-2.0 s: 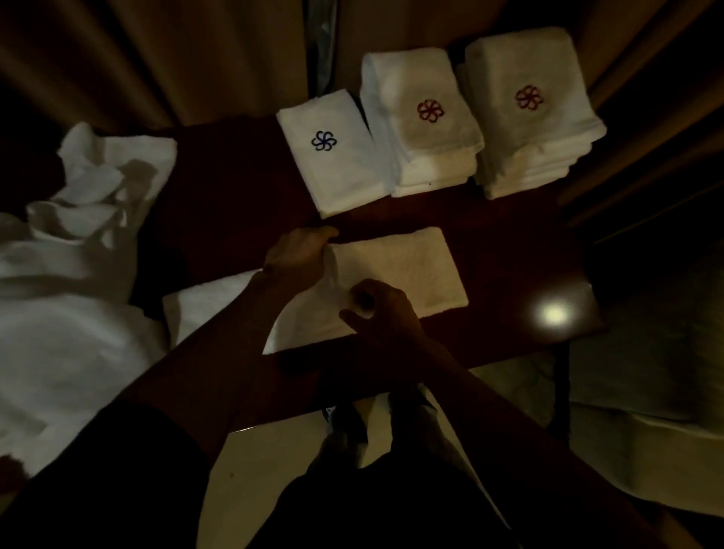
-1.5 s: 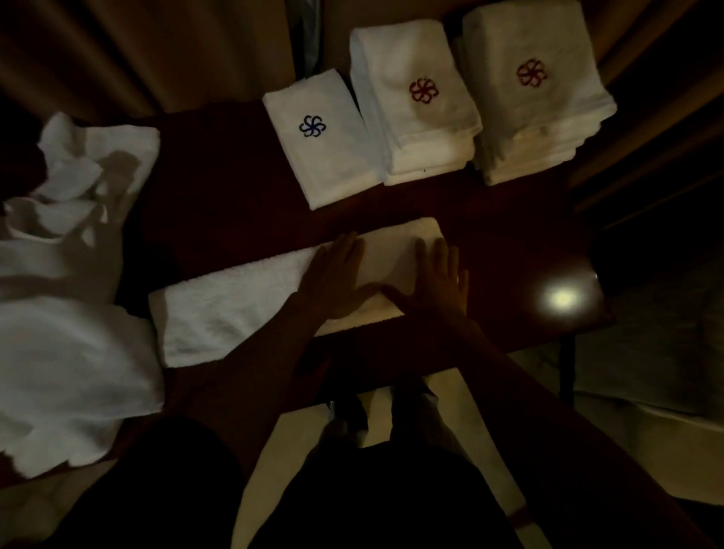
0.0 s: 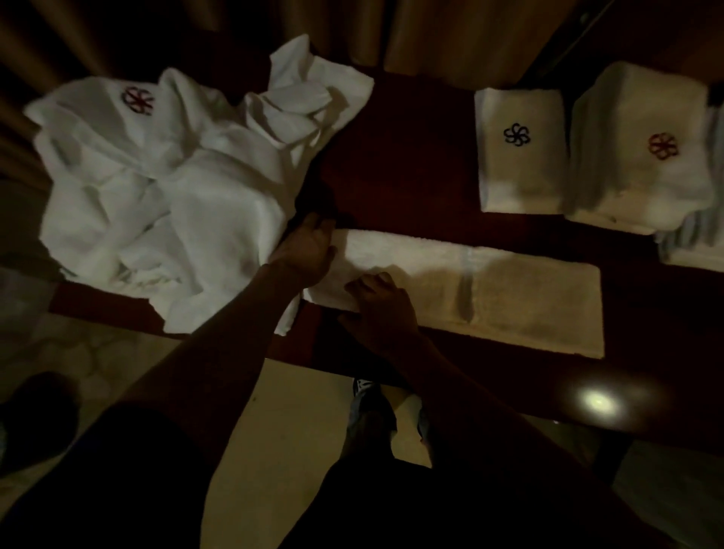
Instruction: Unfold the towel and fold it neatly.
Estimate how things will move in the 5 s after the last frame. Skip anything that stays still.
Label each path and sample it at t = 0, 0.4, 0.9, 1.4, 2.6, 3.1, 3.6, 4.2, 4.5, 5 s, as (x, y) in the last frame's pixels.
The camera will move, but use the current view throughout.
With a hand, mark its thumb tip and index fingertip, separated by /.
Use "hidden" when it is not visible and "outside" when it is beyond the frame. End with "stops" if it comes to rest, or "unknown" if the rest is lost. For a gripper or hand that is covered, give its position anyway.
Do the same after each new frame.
white terry towel with red flower: (452, 289) (467, 291) (505, 299) (586, 309) (557, 306) (560, 305) (538, 318) (527, 333) (534, 329) (614, 285)
left hand: (333, 247)/(329, 220) (350, 249)/(348, 234) (402, 218)/(397, 196) (570, 220)/(569, 197) (592, 321)/(605, 281) (608, 346)/(629, 294) (581, 301)/(571, 263) (545, 305)/(507, 281) (546, 304)/(518, 279) (623, 256)/(598, 231)
right hand: (342, 319)/(351, 292) (362, 310)/(367, 304) (421, 290)/(426, 281) (546, 284)/(565, 281) (621, 350)/(635, 345) (602, 345)/(636, 318) (614, 336)/(625, 354) (564, 337)/(567, 347) (576, 333)/(585, 341) (673, 283)/(683, 292)

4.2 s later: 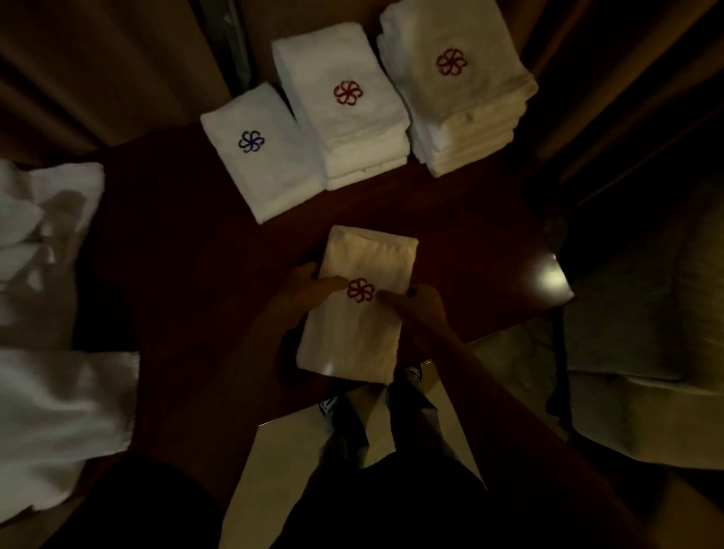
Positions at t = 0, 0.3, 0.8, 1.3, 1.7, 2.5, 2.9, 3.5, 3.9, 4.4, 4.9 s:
white terry towel with red flower: (359, 303) (352, 300) (348, 241) (368, 136) (361, 74) (347, 75) (346, 80) (352, 78) stops
white hand towel with red flower and label: (17, 243) (17, 243) (17, 243) (17, 243) (17, 243) (17, 243) (17, 243) (17, 243) (17, 243) (17, 243) outside
left hand: (347, 275)/(321, 268) (338, 277)/(318, 265) (327, 218)/(306, 205) (339, 100)/(309, 96) (333, 38)/(303, 38) (318, 36)/(281, 47) (333, 59)/(296, 31) (328, 55)/(284, 31) (194, 129)/(157, 110) (27, 277)/outside outside
right hand: (377, 293)/(396, 294) (374, 287)/(394, 286) (375, 218)/(399, 216) (389, 87)/(406, 86) (375, 22)/(388, 28) (366, 27)/(373, 19) (359, 51)/(363, 26) (339, 52)/(352, 12) (214, 117)/(226, 71) (49, 265)/(25, 215) (27, 278)/(4, 242)

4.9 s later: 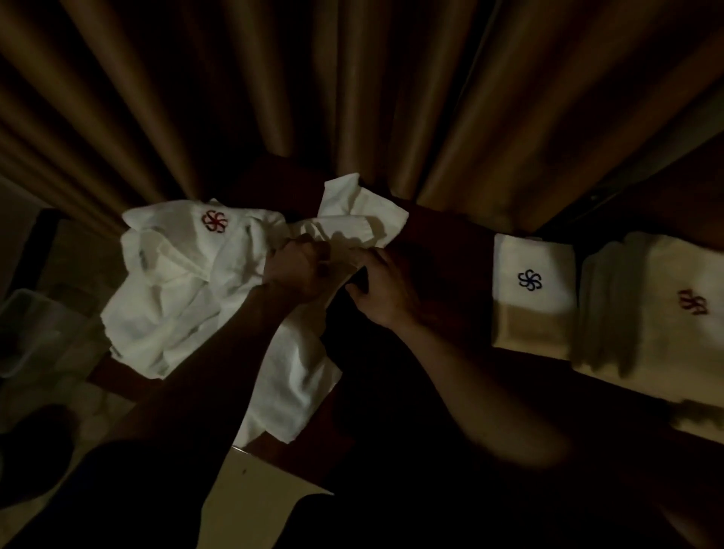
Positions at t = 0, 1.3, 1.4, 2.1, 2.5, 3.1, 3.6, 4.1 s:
white hand towel with red flower and label: (317, 247) (441, 267) (444, 263) (581, 237) (636, 360) (572, 466) (555, 478) (521, 484)
left hand: (345, 265)/(331, 257) (457, 171)/(452, 161) (463, 169)/(459, 159) (613, 119)/(565, 137) outside/(639, 312) (528, 466)/(504, 447) (466, 502)/(435, 456) (445, 466)/(437, 440)
right hand: (348, 287)/(352, 252) (461, 250)/(482, 251) (465, 258)/(475, 248) outside outside (684, 503)/(680, 497) outside outside

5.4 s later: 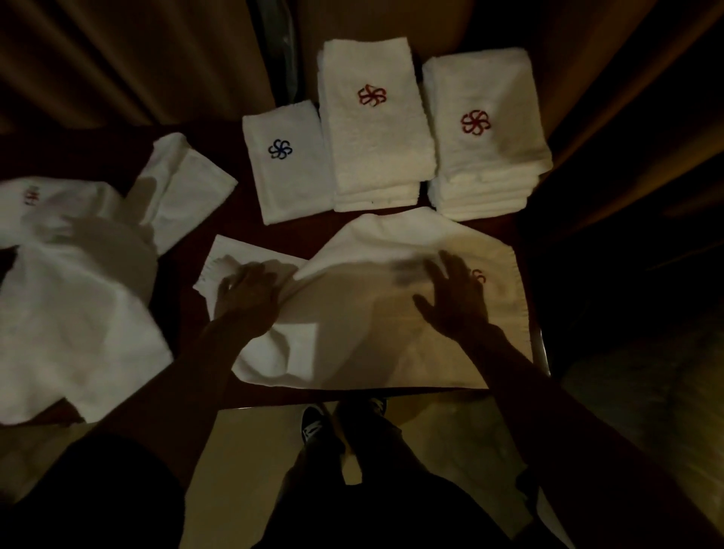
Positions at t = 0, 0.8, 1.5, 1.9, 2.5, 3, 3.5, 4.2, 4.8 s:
white hand towel with red flower and label: (379, 308) (349, 310) (343, 322) (341, 327) (329, 297) (339, 316) (341, 318) (344, 311) (347, 303)
left hand: (276, 291)/(273, 274) (236, 275)/(223, 268) (212, 278)/(209, 259) (213, 262)/(204, 255) (176, 212)/(162, 213) (187, 280)/(180, 269) (251, 305)/(241, 267) (431, 291)/(422, 260) (450, 292)/(456, 260)
right hand: (416, 295)/(429, 258) (358, 291)/(375, 259) (382, 267)/(381, 232) (400, 273)/(406, 256) (419, 243)/(427, 231) (458, 294)/(466, 280) (431, 314)/(457, 293) (489, 293)/(499, 260) (485, 266)/(478, 246)

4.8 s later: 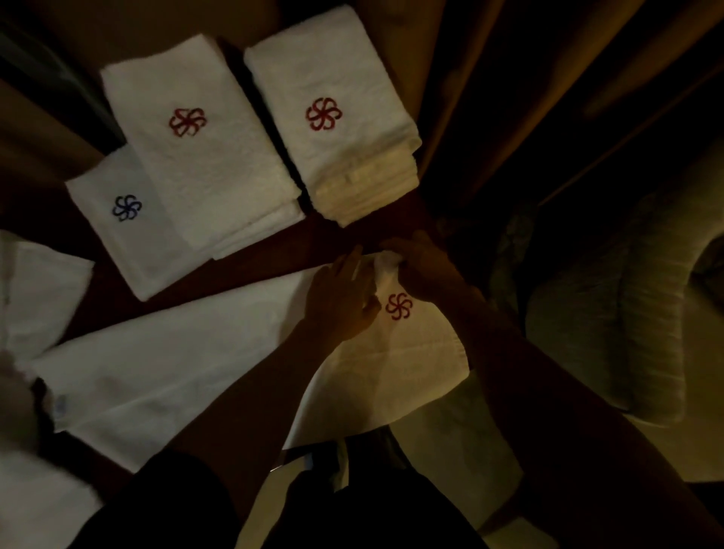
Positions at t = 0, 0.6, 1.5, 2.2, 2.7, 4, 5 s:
white hand towel with red flower and label: (266, 357) (265, 362) (260, 378) (262, 369) (264, 368) (279, 350) (276, 359)
left hand: (373, 301)/(369, 263) (359, 303)/(359, 285) (357, 347)/(350, 344) (355, 346)/(360, 326) (349, 326)/(344, 326) (343, 329)/(311, 275) (122, 417)/(94, 388)
right hand: (399, 260)/(387, 240) (413, 280)/(416, 261) (432, 345)/(430, 332) (434, 334)/(445, 311) (449, 326)/(448, 318) (402, 305)/(430, 257) (238, 386)/(232, 330)

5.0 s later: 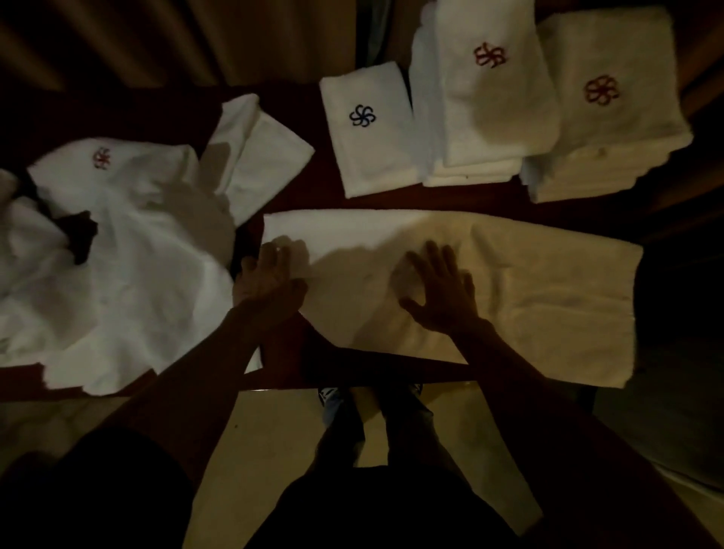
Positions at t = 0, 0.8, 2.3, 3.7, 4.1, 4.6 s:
left hand: (301, 284)/(284, 252) (267, 260)/(268, 231) (293, 268)/(276, 234) (412, 272)/(405, 248) (418, 261)/(411, 263) (414, 263)/(409, 263)
right hand: (401, 299)/(413, 250) (369, 288)/(374, 265) (359, 281)/(375, 247) (494, 275)/(514, 248) (526, 272)/(526, 268) (527, 275)/(525, 269)

